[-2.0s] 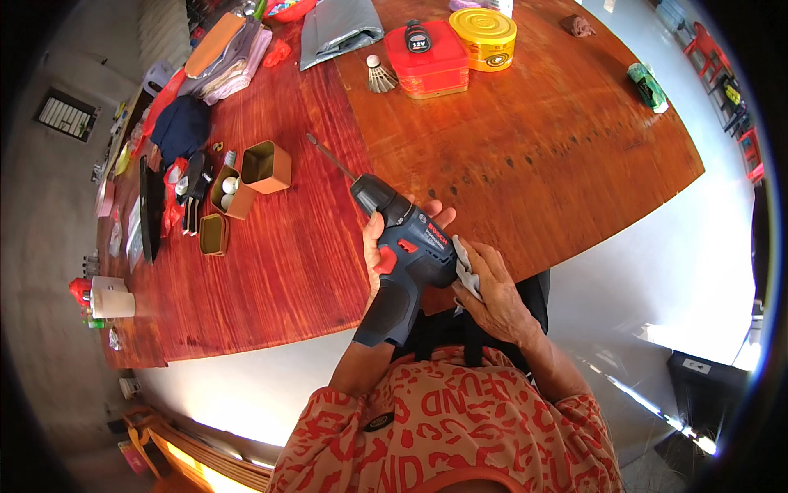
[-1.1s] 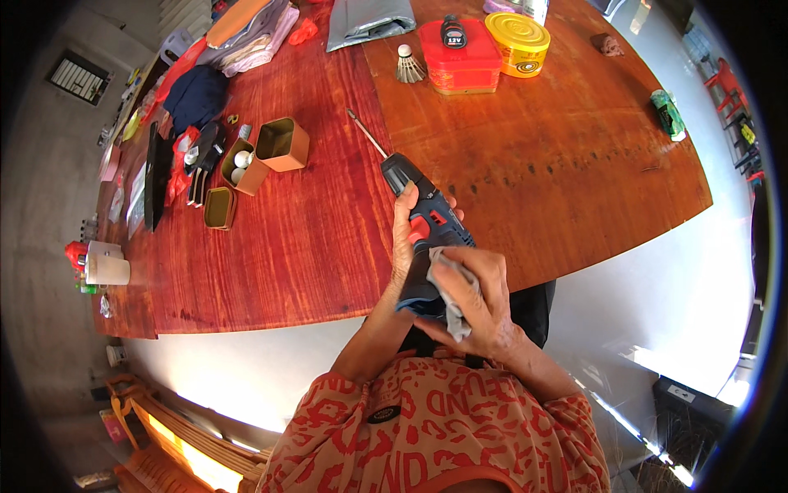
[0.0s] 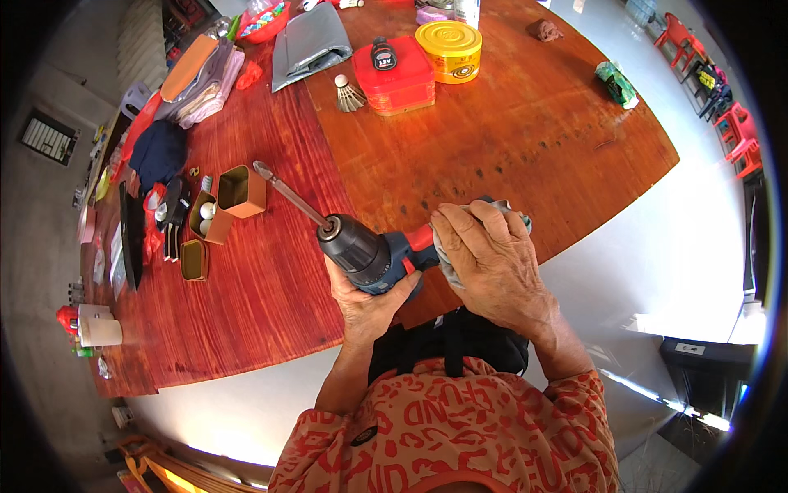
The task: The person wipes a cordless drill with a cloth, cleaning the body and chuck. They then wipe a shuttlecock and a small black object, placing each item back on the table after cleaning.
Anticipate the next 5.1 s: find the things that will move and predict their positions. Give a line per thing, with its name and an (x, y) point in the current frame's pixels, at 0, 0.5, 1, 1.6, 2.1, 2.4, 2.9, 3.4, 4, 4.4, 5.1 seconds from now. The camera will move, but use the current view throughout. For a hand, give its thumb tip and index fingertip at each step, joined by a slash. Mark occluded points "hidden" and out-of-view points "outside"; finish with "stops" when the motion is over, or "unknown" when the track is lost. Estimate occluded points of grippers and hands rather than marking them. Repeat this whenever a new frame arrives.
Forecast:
blue cordless drill: (394, 253) (398, 250) (387, 238) (394, 238) (395, 243) (398, 240) (399, 243) (403, 260) (417, 276) (411, 268) (374, 236)
light grey wiping cloth: (451, 256) (521, 216) (434, 236) (457, 227) (440, 275) (447, 282) (421, 317) (455, 252) (457, 268) (469, 280) (459, 254)
left hand: (415, 272)/(355, 233) (421, 266)/(370, 227) (395, 244)/(369, 226) (380, 235)/(373, 217) (389, 242)/(364, 228) (403, 245)/(380, 233) (388, 243)/(378, 238) (422, 269)/(389, 229) (432, 290)/(412, 226) (423, 283)/(409, 213) (397, 260)/(399, 227)
right hand: (449, 259)/(442, 221) (501, 218)/(507, 187) (420, 296)/(412, 262) (448, 233)/(456, 198) (444, 292)/(436, 258) (451, 295)/(446, 252) (437, 329)/(418, 302) (465, 267)/(455, 238) (448, 304)/(433, 253) (455, 331)/(442, 266) (443, 271)/(440, 235)

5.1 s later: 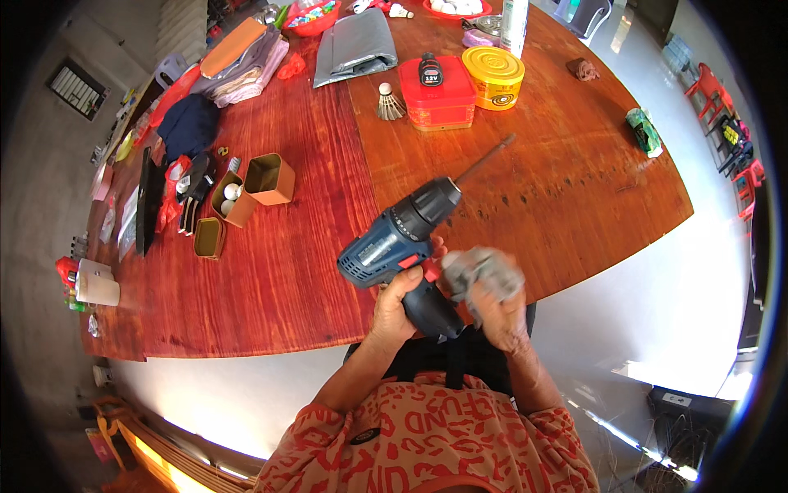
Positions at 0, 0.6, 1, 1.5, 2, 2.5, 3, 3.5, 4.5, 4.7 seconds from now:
blue cordless drill: (399, 244) (391, 247) (407, 265) (431, 286) (470, 245) (424, 324) (420, 268) (409, 255) (406, 248) (396, 245)
light grey wiping cloth: (478, 274) (437, 288) (448, 221) (471, 229) (415, 314) (424, 292) (449, 285) (454, 263) (456, 245) (433, 257)
left hand: (418, 270)/(423, 240) (421, 272)/(415, 252) (437, 285)/(433, 270) (439, 287)/(427, 249) (430, 279)/(421, 255) (424, 270)/(413, 244) (431, 274)/(413, 232) (419, 286)/(428, 264) (411, 277)/(414, 252) (384, 270)/(414, 246)
right hand: (460, 287)/(462, 253) (448, 294)/(443, 257) (447, 258)/(447, 221) (472, 242)/(470, 215) (432, 335)/(429, 312) (431, 304)/(438, 288) (442, 317)/(439, 279) (455, 289)/(455, 253) (433, 256)/(458, 221) (416, 283)/(437, 243)

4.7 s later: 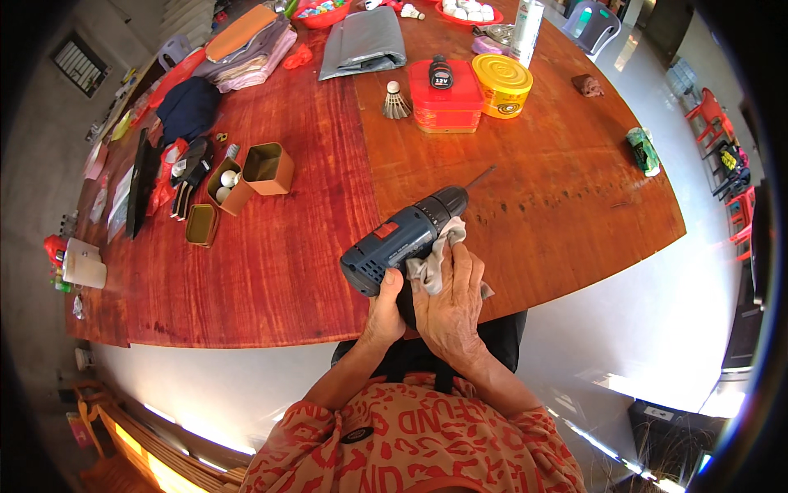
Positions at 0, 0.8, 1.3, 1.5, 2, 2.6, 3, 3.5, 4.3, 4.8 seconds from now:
blue cordless drill: (399, 244) (399, 242) (402, 251) (402, 246) (403, 250) (413, 226) (412, 233) (397, 227) (451, 294) (452, 323)
light grey wiping cloth: (435, 259) (407, 245) (428, 305) (426, 276) (448, 310) (442, 314) (474, 292) (422, 242) (484, 210) (482, 239)
left hand: (386, 268)/(416, 246) (359, 274)/(417, 245) (358, 267)/(425, 250) (368, 268)/(428, 244) (353, 275)/(411, 244) (454, 269)/(423, 242) (429, 252)/(424, 251) (416, 263)/(425, 265) (456, 339)/(450, 337) (457, 340)/(464, 300)
right hand: (416, 283)/(440, 245) (412, 298)/(399, 273) (429, 331)/(430, 304) (417, 292)/(430, 263) (421, 325)/(434, 283) (415, 298)/(439, 256) (459, 287)/(476, 247) (424, 272)/(418, 246) (495, 176)/(485, 185) (491, 204)/(475, 218)

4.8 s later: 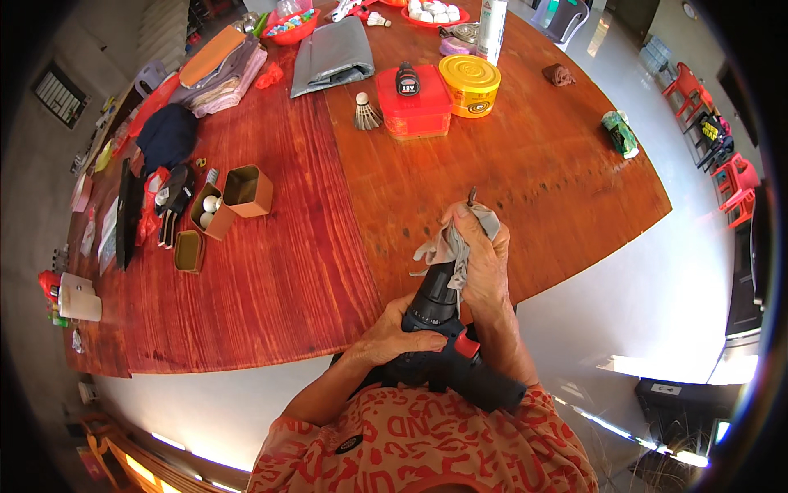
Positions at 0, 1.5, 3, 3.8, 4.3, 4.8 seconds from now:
blue cordless drill: (437, 327) (431, 319) (435, 317) (419, 308) (422, 306) (438, 262)
light grey wiping cloth: (456, 243) (464, 253) (498, 198) (455, 249) (449, 257) (411, 280)
left hand: (443, 344)/(447, 303) (442, 332)/(438, 295) (456, 334)/(438, 274) (444, 325)/(425, 266) stops
right hand: (461, 208)/(447, 223) (467, 237)/(445, 230) (481, 221)/(482, 196) (490, 247)/(478, 237) (445, 278)/(438, 245) (429, 316)/(417, 298)

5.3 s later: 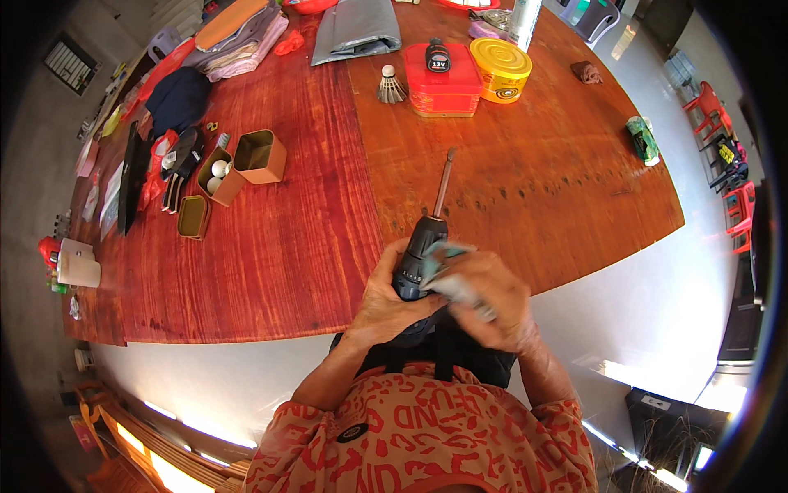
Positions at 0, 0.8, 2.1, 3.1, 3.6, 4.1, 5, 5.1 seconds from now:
blue cordless drill: (414, 279) (413, 278) (353, 205) (316, 144) (317, 135) stops
light grey wiping cloth: (451, 276) (449, 275) (463, 200) (463, 200) (463, 200) (463, 200) (484, 200) (486, 207)
white feather shuttlecock: (390, 85) (390, 85) (390, 85) (390, 85) (390, 85) (394, 109) (424, 221) (425, 222)
left hand: (446, 299)/(425, 242) (442, 293)/(430, 236) (364, 182)/(350, 172) (322, 168)/(301, 165) (339, 184)/(306, 176) (377, 198)/(357, 179) (420, 207)/(418, 192) (422, 211)/(420, 194)
right hand: (454, 297)/(448, 276) (459, 299)/(451, 273) (401, 226)/(382, 174) (349, 153)/(336, 120) (371, 96)/(364, 80) (409, 96)/(400, 93) (467, 224)/(461, 198) (470, 224)/(468, 197)

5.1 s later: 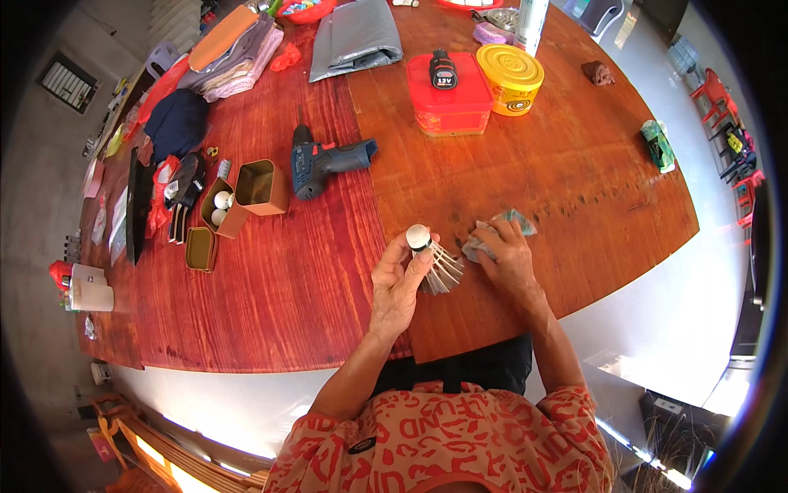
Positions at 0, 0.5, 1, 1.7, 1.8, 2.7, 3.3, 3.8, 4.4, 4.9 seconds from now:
light grey wiping cloth: (496, 234) (446, 272) (443, 283) (458, 280) (464, 268) (496, 247) (462, 270) (458, 270) (470, 274) (465, 278)
white feather shuttlecock: (433, 260) (418, 297) (433, 318) (443, 322) (449, 313) (446, 287) (443, 307) (441, 302) (440, 299) (433, 310)
left hand: (429, 252)/(427, 231) (440, 282)/(426, 252) (428, 287)/(430, 256) (434, 285)/(445, 256) (442, 289)/(448, 255) (447, 283)/(441, 254) (431, 272)/(446, 254) (421, 262)/(439, 248) (440, 282)/(442, 247) (425, 294)/(427, 263)
right hand: (480, 252)/(477, 226) (442, 274)/(441, 242) (436, 286)/(448, 258) (447, 289)/(458, 253) (462, 270)/(471, 239) (490, 244)/(489, 218) (455, 279)/(460, 245) (452, 279)/(460, 249) (456, 281)/(459, 250) (454, 287)/(453, 256)

